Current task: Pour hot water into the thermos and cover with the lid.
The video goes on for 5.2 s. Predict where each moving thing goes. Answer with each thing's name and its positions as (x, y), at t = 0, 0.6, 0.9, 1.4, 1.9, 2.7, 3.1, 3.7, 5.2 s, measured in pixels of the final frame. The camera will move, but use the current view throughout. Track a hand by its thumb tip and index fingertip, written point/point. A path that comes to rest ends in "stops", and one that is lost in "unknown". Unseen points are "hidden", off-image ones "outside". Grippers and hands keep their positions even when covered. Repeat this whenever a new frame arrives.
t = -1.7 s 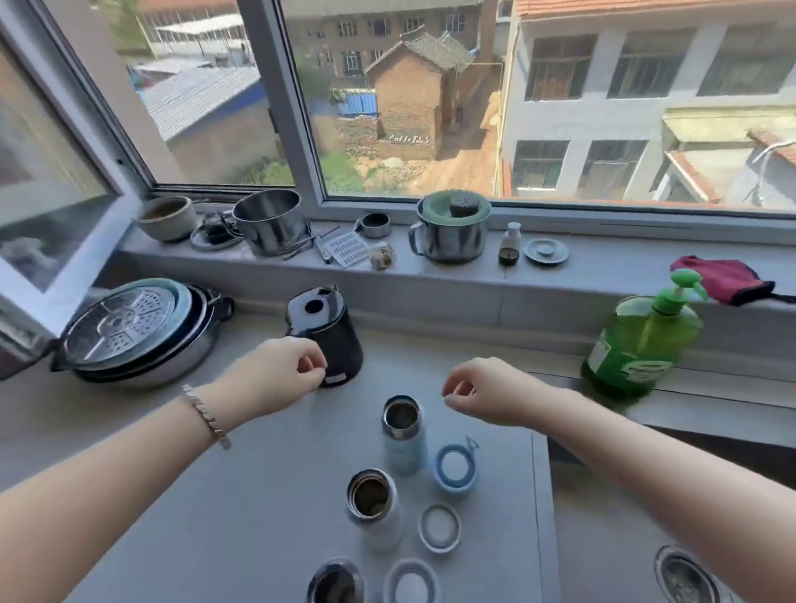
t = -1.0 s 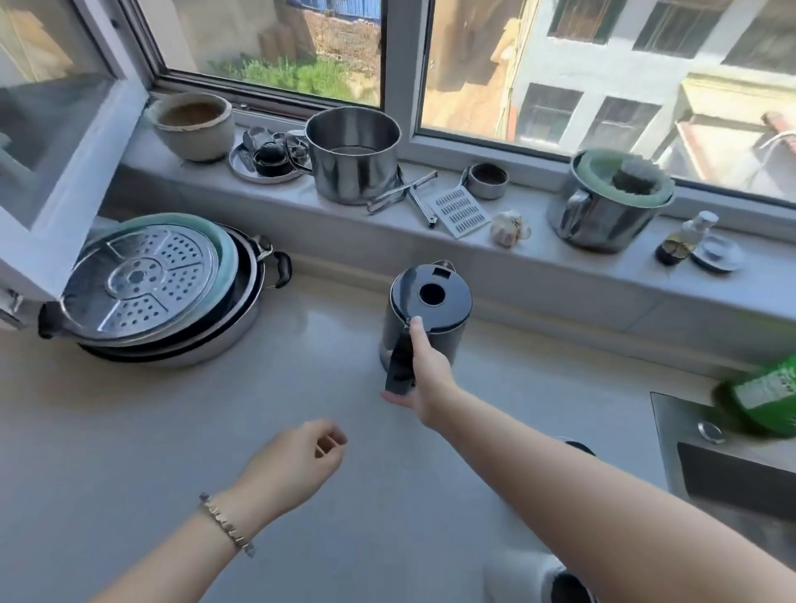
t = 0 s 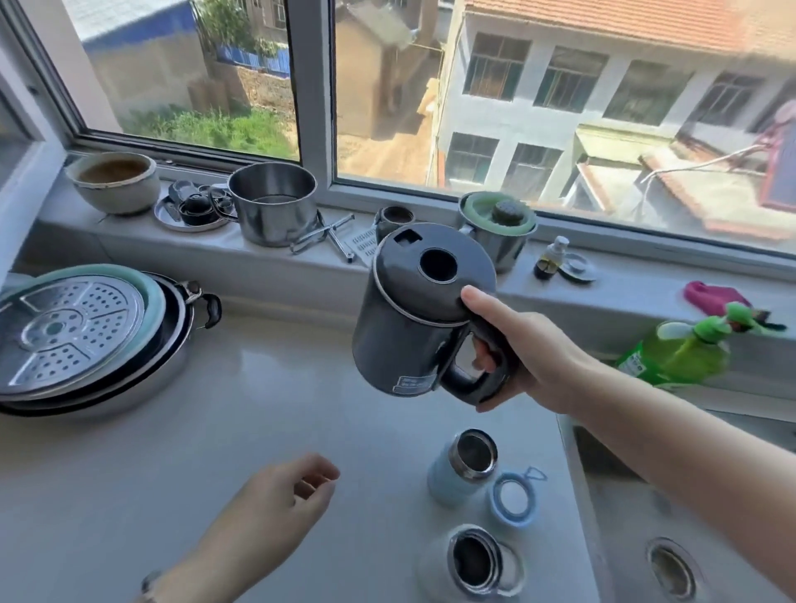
black electric kettle: (420, 308) outside outside (675, 600) outside outside (666, 598) (659, 594) (650, 584)
white thermos: (460, 563) (460, 563) (451, 554) (535, 581) (542, 575) (518, 569) (513, 565) (505, 564) (499, 567)
left hand: (332, 480)/(341, 484) outside/(435, 511) outside/(465, 530) outside/(550, 566) outside/(554, 546) outside/(524, 542) outside/(518, 539) outside/(506, 541) outside/(499, 545)
right hand: (451, 297)/(473, 350) outside outside outside outside outside outside outside (693, 598)/outside

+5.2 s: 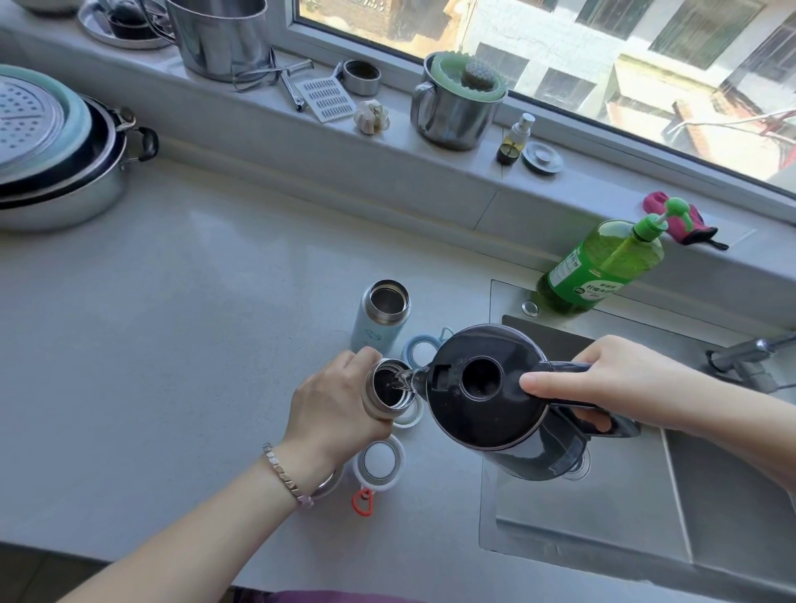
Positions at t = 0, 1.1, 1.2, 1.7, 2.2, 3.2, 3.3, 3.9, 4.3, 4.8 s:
black electric kettle: (502, 400) (500, 400) (499, 400) (498, 395) (496, 393) (488, 390) (494, 387) (524, 362) (532, 365) (576, 388)
white thermos: (387, 390) (382, 392) (382, 392) (377, 390) (370, 390) (343, 384) (347, 384) (351, 374) stops
light blue thermos: (381, 317) (381, 317) (381, 317) (381, 317) (381, 317) (381, 317) (381, 317) (387, 316) (396, 290) (440, 372)
left hand: (392, 414)/(383, 364) (389, 415)/(381, 365) (390, 414)/(380, 365) (385, 412)/(376, 364) (382, 410)/(372, 365) (349, 410)/(338, 366) (353, 414)/(340, 366) (401, 330)/(384, 294) (414, 308)/(392, 270) (453, 408)/(441, 343)
right hand: (515, 383)/(600, 418) (507, 384)/(596, 417) (506, 383)/(594, 417) (501, 376)/(589, 398) (497, 374)/(582, 396) (522, 378)/(578, 417) (528, 375)/(583, 415) (550, 357)/(606, 391) (563, 355)/(615, 391) (610, 375)/(680, 413)

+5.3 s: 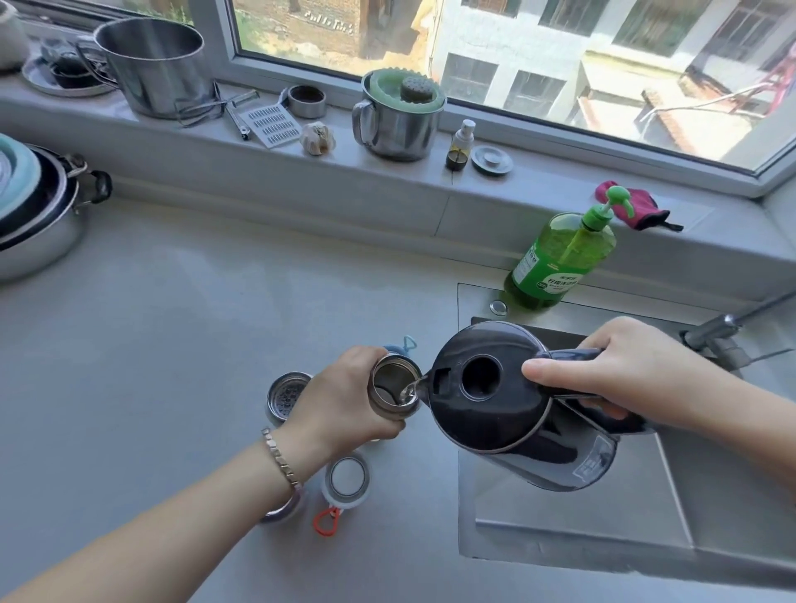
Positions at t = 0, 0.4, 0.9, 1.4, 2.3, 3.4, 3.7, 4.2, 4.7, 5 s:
black electric kettle: (510, 404) (512, 391) (517, 394) (516, 388) (522, 385) (522, 377) (521, 375) (523, 373) (495, 368) (485, 374)
light blue thermos: (392, 388) (382, 385) (384, 389) (383, 389) (387, 390) (387, 387) (387, 388) (386, 386) (382, 371) (356, 328)
left hand: (403, 420)/(398, 363) (389, 417)/(387, 363) (387, 420)/(388, 367) (388, 420)/(388, 368) (390, 422)/(388, 370) (393, 420)/(388, 368) (393, 420)/(388, 369) (392, 418)/(387, 369) (393, 383)/(386, 347) (367, 342)/(350, 308)
right hand: (518, 377)/(609, 401) (514, 366)/(607, 392) (509, 361)/(605, 385) (504, 354)/(589, 376) (500, 347)/(591, 356) (493, 338)/(593, 344) (492, 335)/(588, 344) (489, 332)/(588, 339) (515, 326)/(594, 367) (520, 348)/(565, 390)

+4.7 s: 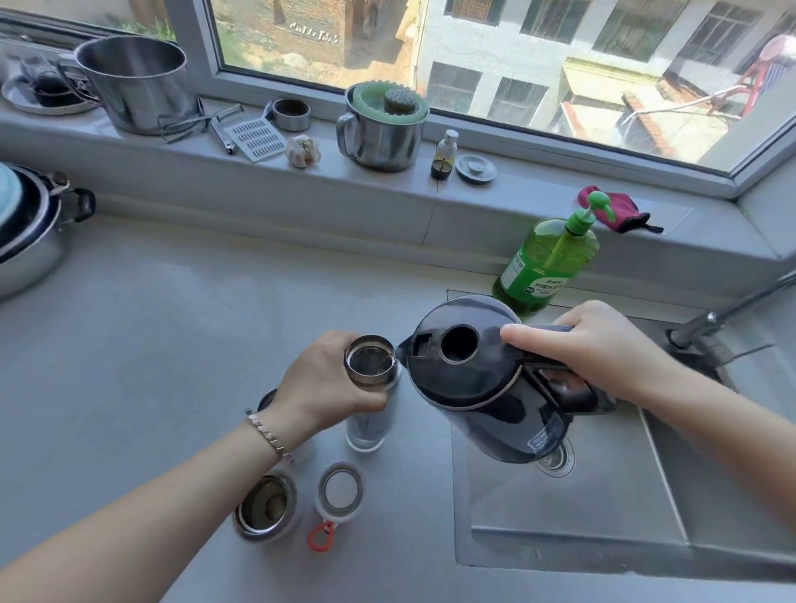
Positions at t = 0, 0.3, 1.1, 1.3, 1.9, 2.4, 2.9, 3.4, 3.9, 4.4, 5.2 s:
black electric kettle: (481, 377) (473, 382) (458, 415) (456, 438) (466, 480) (533, 448) (542, 393) (534, 377) stops
light blue thermos: (371, 383) (341, 342) (316, 347) stops
pale lilac wide thermos: (266, 506) (266, 506) (266, 506) (266, 506) (255, 521) (374, 404) (398, 405) (395, 408) (395, 408) stops
left hand: (382, 394)/(374, 358) (356, 353)/(338, 319) (331, 342)/(292, 299) (304, 461)/(241, 395) (295, 551)/(260, 489) (402, 447)/(378, 376) (421, 430)/(408, 377) (417, 432)/(404, 379) stops
right hand: (499, 334)/(577, 373) (506, 355)/(551, 395) (479, 394)/(541, 422) (480, 412)/(544, 442) (481, 448)/(559, 465) (547, 399)/(646, 451) (514, 340)/(616, 357) (486, 332)/(585, 327) (483, 330)/(581, 323) (476, 330)/(573, 325) (473, 334)/(569, 326)

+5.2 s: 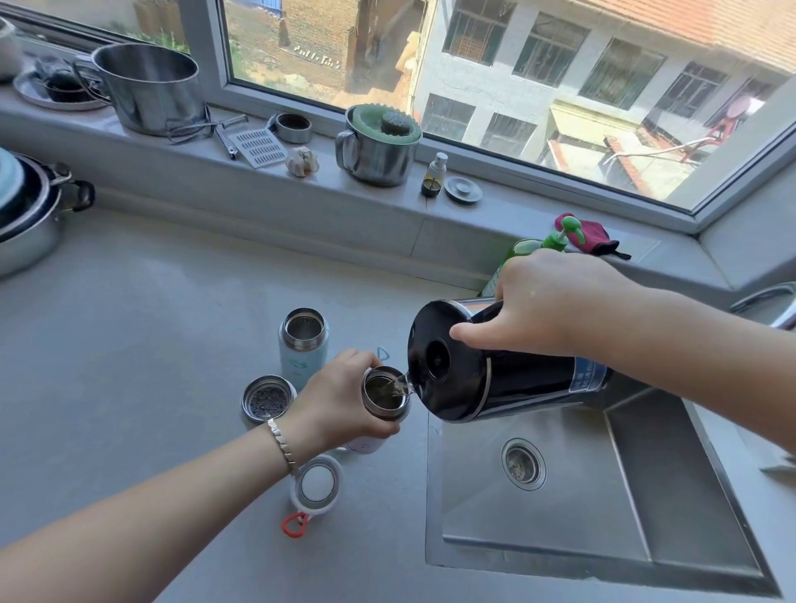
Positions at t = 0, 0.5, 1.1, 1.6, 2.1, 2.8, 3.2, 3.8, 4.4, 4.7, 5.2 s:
black electric kettle: (500, 361) (492, 361) (491, 364) (468, 409) (448, 424) (350, 247) (223, 205) (190, 212) (200, 228) stops
white thermos: (269, 402) (269, 402) (269, 402) (269, 402) (269, 402) (269, 402) (269, 402) (269, 402) (269, 402) (269, 411) (262, 424)
pale lilac wide thermos: (379, 404) (378, 408) (375, 411) (356, 416) (231, 505) (226, 491) stops
plain white thermos lid: (344, 435) (344, 435) (344, 435) (344, 435) (344, 435) (344, 435) (344, 435) (344, 435) (344, 435) (346, 431) (273, 383)
left hand: (399, 423)/(385, 377) (400, 427)/(383, 382) (398, 428)/(382, 386) (379, 443)/(360, 381) (258, 545)/(241, 477) (197, 415)/(194, 403) (175, 312)/(173, 313) (187, 310)/(187, 310) (279, 415)/(281, 346) (271, 429)/(291, 362) (275, 436)/(274, 380)
right hand: (450, 324)/(531, 318) (440, 328)/(521, 316) (436, 332)/(516, 323) (491, 362)/(565, 384) (479, 378)/(522, 428) (381, 222)/(398, 278) (257, 180)/(257, 217) (213, 206)/(215, 238) (360, 436)/(318, 415) (359, 455)/(335, 428) (247, 419)/(278, 376)

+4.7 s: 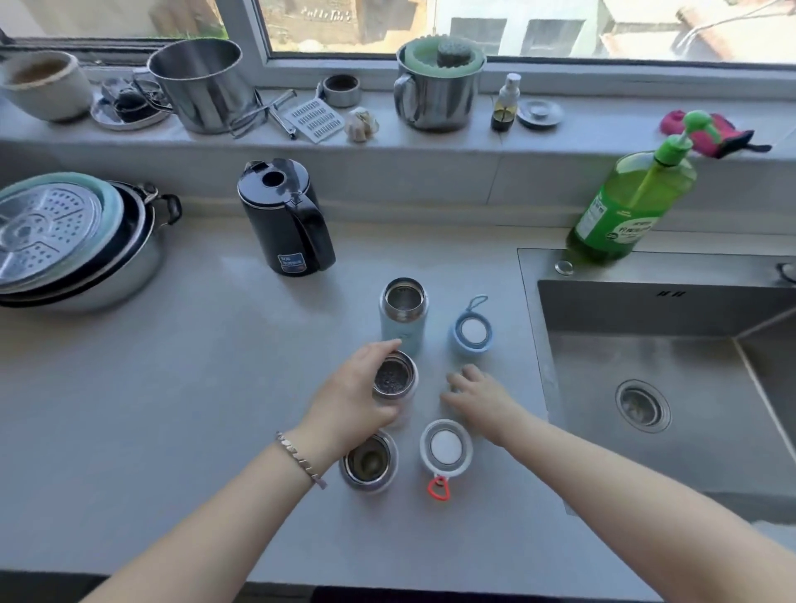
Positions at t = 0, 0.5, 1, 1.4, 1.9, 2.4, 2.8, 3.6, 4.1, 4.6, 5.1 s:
white thermos: (392, 385) (388, 399) (385, 395) (393, 380) (463, 346) (454, 350) (448, 351) (421, 339) (386, 365) (383, 376) (383, 376)
plain white thermos lid: (458, 394) (396, 359) (395, 374) (407, 362) (485, 305) (483, 318) (476, 320) (430, 309) (390, 345) (384, 368) (384, 368)
blue thermos lid with loop: (471, 332) (471, 332) (471, 332) (471, 332) (471, 332) (471, 332) (471, 332) (471, 332) (471, 332) (474, 303) (406, 278)
left hand: (399, 403)/(403, 335) (403, 409)/(391, 356) (402, 415)/(388, 359) (414, 405)/(407, 351) (501, 368)/(479, 322) (478, 378)/(463, 316) (475, 378)/(463, 322) (454, 359)/(433, 310) (407, 387)/(387, 331) (350, 374)/(362, 313) (412, 337)/(406, 298)
right hand: (477, 417)/(446, 393) (379, 397)/(402, 352) (390, 404)/(372, 350) (404, 396)/(384, 335) (449, 310)/(488, 293) (451, 323)/(458, 287) (455, 365)/(429, 296) (407, 285)/(414, 276) (470, 353)/(502, 312) (461, 326)/(485, 279) (424, 302)/(388, 262)

